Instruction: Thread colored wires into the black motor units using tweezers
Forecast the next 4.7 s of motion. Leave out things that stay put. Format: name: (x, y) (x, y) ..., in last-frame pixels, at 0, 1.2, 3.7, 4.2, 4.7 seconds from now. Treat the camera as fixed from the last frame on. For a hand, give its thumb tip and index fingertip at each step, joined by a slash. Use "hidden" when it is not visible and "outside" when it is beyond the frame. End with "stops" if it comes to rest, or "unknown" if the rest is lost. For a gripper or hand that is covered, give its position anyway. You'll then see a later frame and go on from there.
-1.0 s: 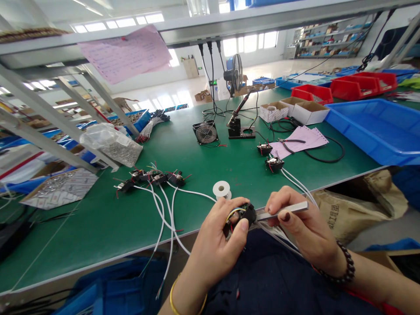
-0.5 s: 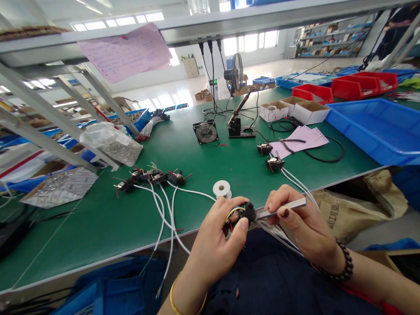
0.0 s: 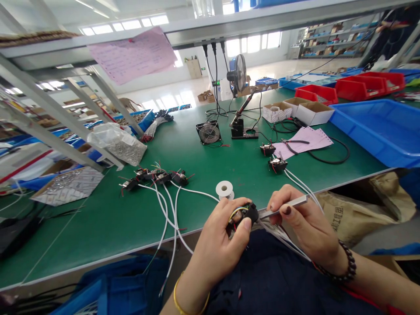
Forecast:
small silver wrench: (282, 207) (282, 209) hidden (322, 198) (378, 172)
black motor unit with white cable: (244, 216) (244, 216) (242, 222) (190, 183) (190, 179)
left hand: (247, 220)/(252, 206) (246, 219)/(251, 206) (250, 226)/(254, 214) (190, 188)/(193, 178) (271, 156)/(265, 149)

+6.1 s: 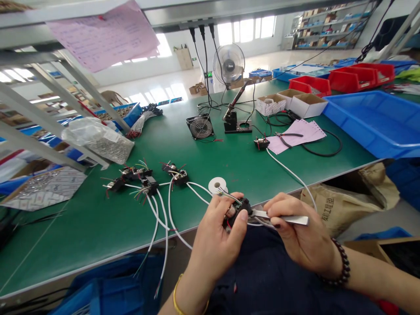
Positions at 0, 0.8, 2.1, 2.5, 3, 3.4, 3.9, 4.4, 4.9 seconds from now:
small silver wrench: (280, 217) (277, 211) (274, 210) (275, 214) (275, 209) (275, 213) (273, 207) (292, 219) (287, 211)
left hand: (242, 211)/(242, 197) (244, 213)/(246, 203) (243, 213)/(245, 204) (243, 214)/(245, 204) (243, 213)/(244, 205) (241, 214)/(244, 205) (243, 215)/(245, 207) (250, 215)/(248, 201) (245, 209)/(246, 198)
right hand: (275, 220)/(268, 224) (275, 214)/(269, 220) (272, 212)/(266, 217) (272, 217)/(267, 221) (271, 210)/(266, 216) (271, 216)/(266, 219) (272, 207)/(267, 217) (288, 219)/(280, 224) (288, 216)/(276, 219)

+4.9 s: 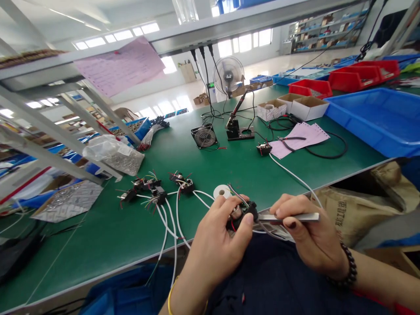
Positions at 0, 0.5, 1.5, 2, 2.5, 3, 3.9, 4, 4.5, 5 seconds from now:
small silver wrench: (287, 217) (311, 225) (385, 182) (312, 200) (291, 207) (287, 203) (287, 205) (286, 203) (286, 204) (288, 206)
black motor unit with white cable: (243, 215) (236, 213) (175, 184) stops
black motor unit with white cable: (264, 150) (264, 150) (270, 143) (262, 192) (246, 213) (245, 214) (248, 219) stops
left hand: (249, 215)/(250, 204) (236, 212)/(236, 199) (276, 148)/(273, 143) (260, 197)/(261, 187) (252, 213)/(255, 199) (252, 215)/(253, 201) (255, 222)/(258, 207) stops
right hand: (288, 222)/(278, 225) (309, 224)/(298, 226) (392, 174)/(375, 183) (313, 200)/(305, 205) (290, 206)/(284, 212) (290, 200)/(283, 208) (290, 194)/(282, 208) stops

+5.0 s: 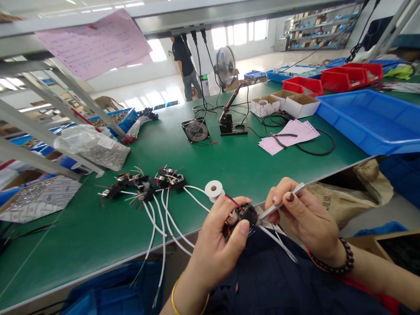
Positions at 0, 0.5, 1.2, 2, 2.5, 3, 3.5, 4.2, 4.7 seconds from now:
small silver wrench: (281, 202) (281, 202) (279, 202) (280, 202) (279, 202) (281, 204) (279, 202) (280, 206) (293, 211)
right hand: (285, 192)/(276, 206) (285, 194)/(277, 209) (284, 191)/(276, 207) (284, 193)/(276, 209) (284, 192)/(275, 208) (285, 195)/(275, 211) (285, 193)/(275, 208) (286, 198)/(276, 212) (306, 204)/(293, 215)

